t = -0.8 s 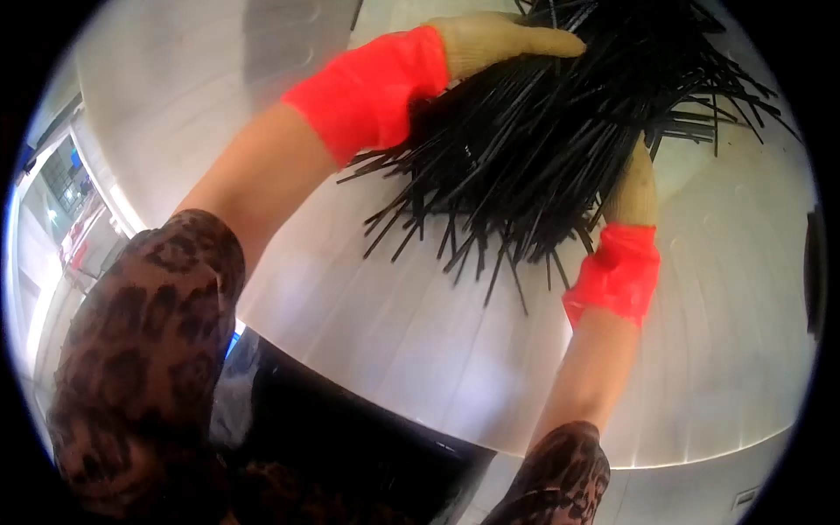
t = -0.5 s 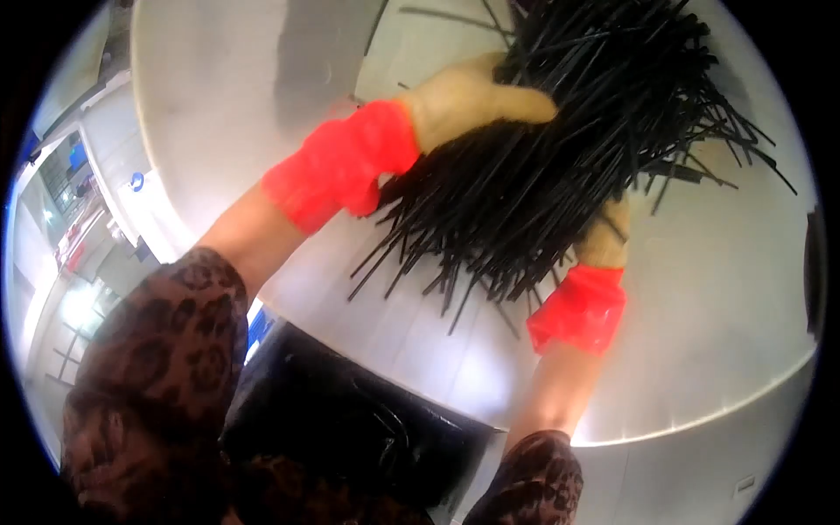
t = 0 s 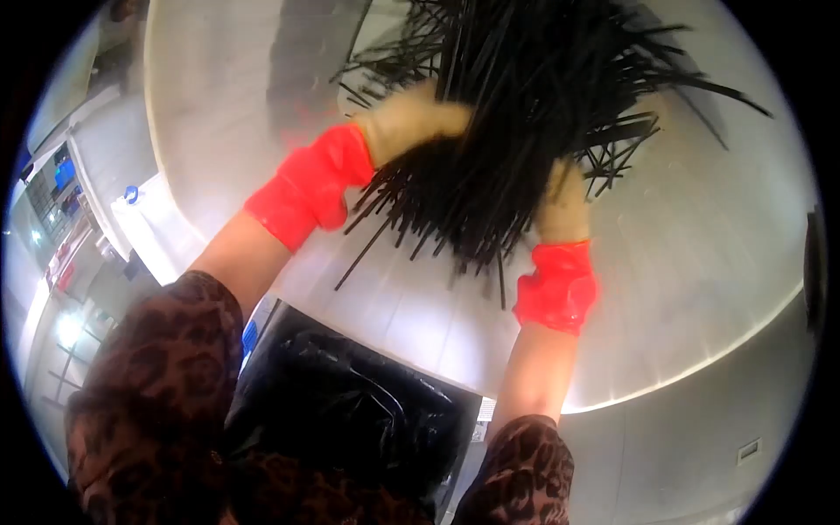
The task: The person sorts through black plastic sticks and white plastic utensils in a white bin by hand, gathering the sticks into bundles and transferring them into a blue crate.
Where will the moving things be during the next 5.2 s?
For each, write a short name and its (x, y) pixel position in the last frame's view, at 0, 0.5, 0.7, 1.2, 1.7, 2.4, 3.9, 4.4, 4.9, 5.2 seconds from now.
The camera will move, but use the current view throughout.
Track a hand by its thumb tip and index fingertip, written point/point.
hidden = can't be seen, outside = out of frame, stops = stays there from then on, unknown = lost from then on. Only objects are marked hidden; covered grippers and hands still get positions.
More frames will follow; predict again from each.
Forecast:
bundle of black plastic sticks: (514, 129) (509, 123) (507, 126) (490, 122) (498, 163) (471, 188) hidden (93, 488) (140, 466) (162, 453)
left hand: (476, 127)/(472, 113) (463, 86)/(481, 83) (493, 71)/(498, 55) (485, 117)/(479, 85) (506, 167)/(495, 130) (475, 208)/(476, 151) unknown
right hand: (582, 145)/(555, 123) (548, 157)/(555, 149) (564, 150)/(557, 119) (509, 136)/(508, 117) (530, 187)/(529, 162) (497, 206)/(499, 183) unknown

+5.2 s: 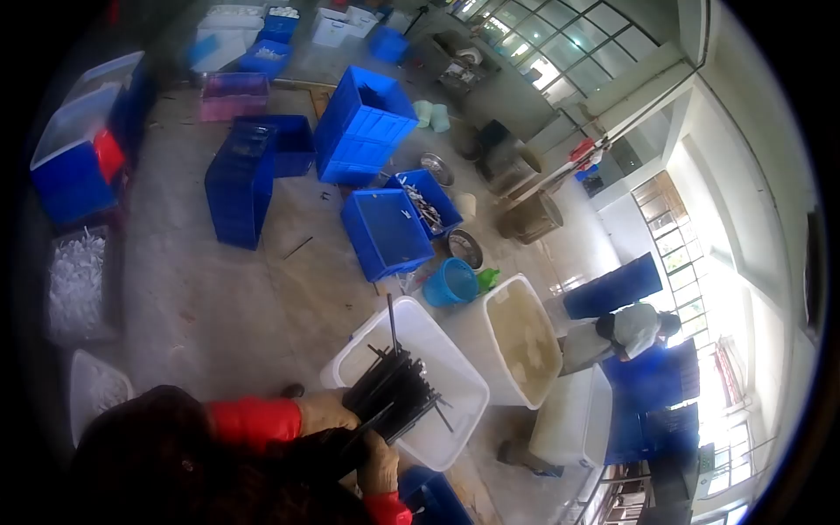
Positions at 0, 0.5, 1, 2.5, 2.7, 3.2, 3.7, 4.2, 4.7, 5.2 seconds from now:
bundle of black plastic sticks: (370, 413) (357, 224) (387, 158) (406, 92) (382, 98) (371, 109) hidden hidden hidden hidden
left hand: (360, 435)/(370, 418) (366, 215)/(370, 209) (392, 139)/(394, 144) (406, 84)/(407, 87) (381, 94)/(383, 98) (367, 101)/(370, 101) (376, 109)/(379, 106) (380, 124)/(385, 122) (379, 126)/(379, 127) (376, 116)/(379, 114)
right hand: (365, 445)/(365, 431) (362, 242)/(355, 241) (390, 169)/(386, 168) (407, 91)/(406, 92) (380, 101)/(381, 99) (382, 107)/(381, 110) (386, 131)/(386, 135) (442, 121)/(446, 127) (391, 120)/(389, 121) (388, 120)/(388, 124)

